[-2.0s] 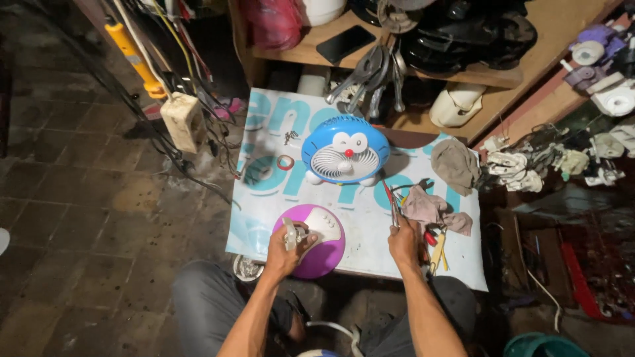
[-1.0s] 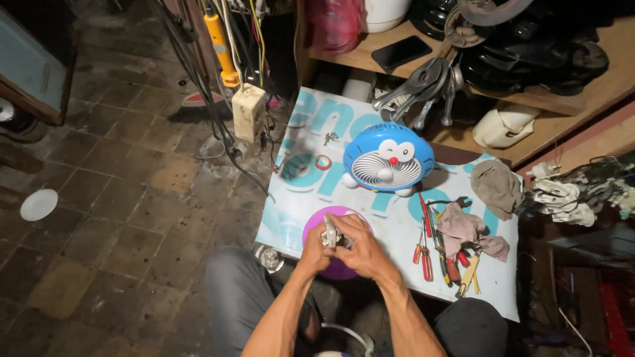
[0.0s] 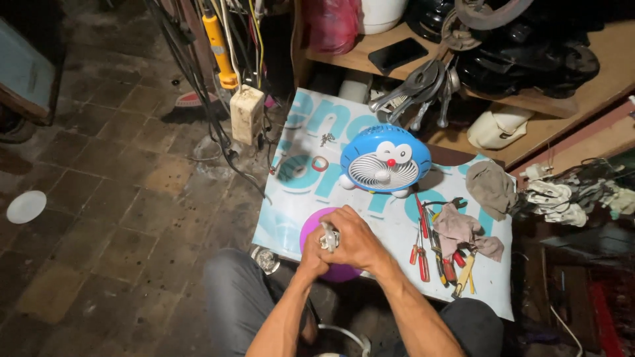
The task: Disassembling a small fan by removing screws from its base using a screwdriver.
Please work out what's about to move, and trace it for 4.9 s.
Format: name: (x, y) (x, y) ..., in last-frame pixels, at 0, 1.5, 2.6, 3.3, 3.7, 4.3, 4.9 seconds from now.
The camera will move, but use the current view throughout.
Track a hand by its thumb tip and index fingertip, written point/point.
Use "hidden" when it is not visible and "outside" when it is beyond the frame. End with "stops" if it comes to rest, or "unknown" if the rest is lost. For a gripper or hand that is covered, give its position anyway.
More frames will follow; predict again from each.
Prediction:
purple and white fan base: (334, 242) (306, 214) (307, 225) (293, 258) (289, 264) (275, 245) (264, 242)
left hand: (341, 249)/(340, 239) (335, 256)/(330, 254) (342, 264)/(339, 266) (346, 267)/(342, 276) (347, 271)/(352, 285) (304, 264)/(314, 253) (287, 279)/(302, 264)
right hand: (319, 252)/(322, 224) (335, 299)/(333, 314) (342, 314)/(353, 323) (348, 326)/(369, 314) (352, 323)/(373, 314) (343, 346)/(355, 332) outside/(360, 325)

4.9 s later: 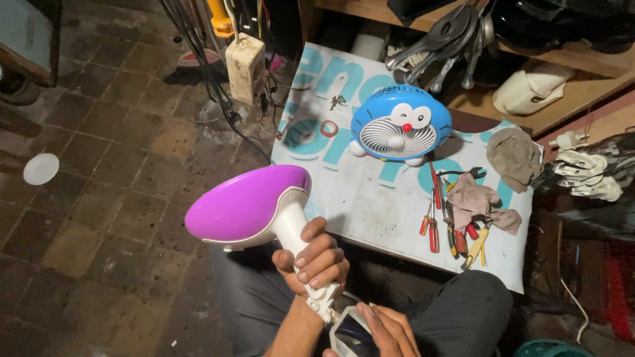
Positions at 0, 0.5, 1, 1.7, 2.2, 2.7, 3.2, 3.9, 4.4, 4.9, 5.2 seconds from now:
purple and white fan base: (264, 215) (251, 226) (269, 224) (283, 212) (296, 197) (313, 210) (311, 219) (310, 219) (320, 210) (309, 200) (298, 201)
left hand: (288, 255)/(304, 239) (283, 275)/(299, 256) (302, 278)/(319, 260) (318, 256)/(331, 242) (346, 227)/(343, 233) (347, 245)/(342, 247) (347, 250)/(343, 256) (346, 251)/(344, 255) (355, 246)/(351, 249) (348, 237)/(344, 239) (342, 234)/(336, 236)
right hand: (328, 347)/(364, 302) outside/(367, 308) (363, 330)/(358, 302) (330, 329)/(357, 295) (342, 300)/(363, 280) (352, 302)/(334, 316) (342, 312)/(354, 308) (340, 316)/(353, 312) (374, 289)/(338, 322) (380, 322)/(364, 288) (362, 319)/(355, 298)

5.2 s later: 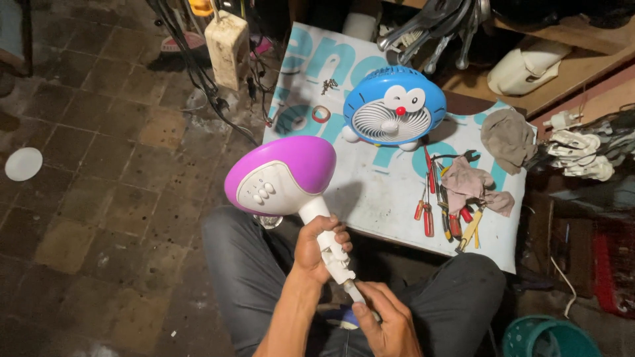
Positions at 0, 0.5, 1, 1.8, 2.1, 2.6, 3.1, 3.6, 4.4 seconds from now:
purple and white fan base: (290, 188) (287, 188) (288, 190) (292, 196) (287, 197) (290, 200) (290, 207) (314, 237) (346, 255)
left hand: (336, 221)/(330, 223) (331, 224)/(332, 218) (340, 220)/(335, 224) (324, 208)/(335, 222) (318, 210)/(337, 223) (318, 211)/(334, 220) (320, 213)/(333, 224) (324, 221)/(366, 226) (324, 214)/(321, 206)
right hand: (358, 305)/(351, 285) (372, 314)/(361, 278) (369, 278)/(360, 320) (391, 269)/(357, 295) (385, 287)/(381, 263) (409, 266)/(381, 257) (395, 255)/(373, 285) (364, 272)/(387, 222) (415, 196)/(409, 192)

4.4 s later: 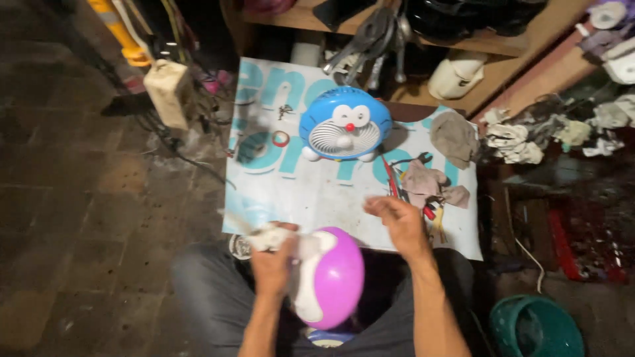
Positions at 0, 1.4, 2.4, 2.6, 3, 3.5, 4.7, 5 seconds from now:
purple and white fan base: (319, 272) (317, 266) (304, 247) (298, 231) (297, 223) stops
large red-handled screwdriver: hidden (331, 246) (326, 231) (336, 246) (335, 242) (339, 242) (339, 230) (336, 224)
left hand: (293, 236)/(289, 228) (313, 216)/(302, 204) (319, 213)/(308, 201) (313, 210)/(310, 197) (293, 176)/(319, 187) (315, 189)/(323, 193) (301, 185)/(315, 182) (301, 194)/(307, 186)
right hand: (374, 204)/(369, 202) (343, 265)/(334, 242) (332, 259)/(334, 230) (338, 248)/(333, 232) (337, 243)/(331, 231) (339, 233)/(325, 234) (333, 241)/(345, 232) (335, 240)/(341, 225)

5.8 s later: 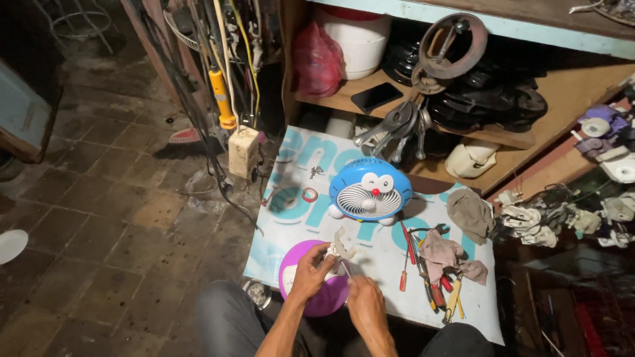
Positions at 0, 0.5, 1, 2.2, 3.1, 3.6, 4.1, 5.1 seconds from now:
right hand: (353, 282)/(351, 284) (349, 280)/(351, 282) (349, 280)/(350, 277) (343, 272)/(348, 273) (345, 278)/(348, 276) (345, 278)/(349, 274) (346, 276)/(347, 275) (342, 273)/(342, 274)

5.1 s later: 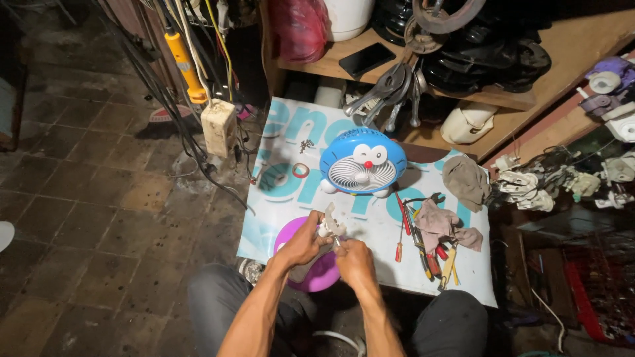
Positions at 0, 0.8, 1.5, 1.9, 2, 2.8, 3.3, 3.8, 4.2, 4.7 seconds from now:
large red-handled screwdriver: (339, 244) (340, 242) (341, 241) (340, 240) (340, 239) (342, 242) (372, 298) (341, 230) (346, 228) (340, 228)
right hand: (338, 249)/(337, 250) (336, 245)/(338, 249) (338, 245)/(338, 247) (337, 242)/(338, 249) (335, 243)/(338, 247) (340, 242)/(341, 244) (360, 303)/(359, 307) (336, 239)/(342, 250) (335, 241)/(339, 245) (337, 240)/(343, 255)

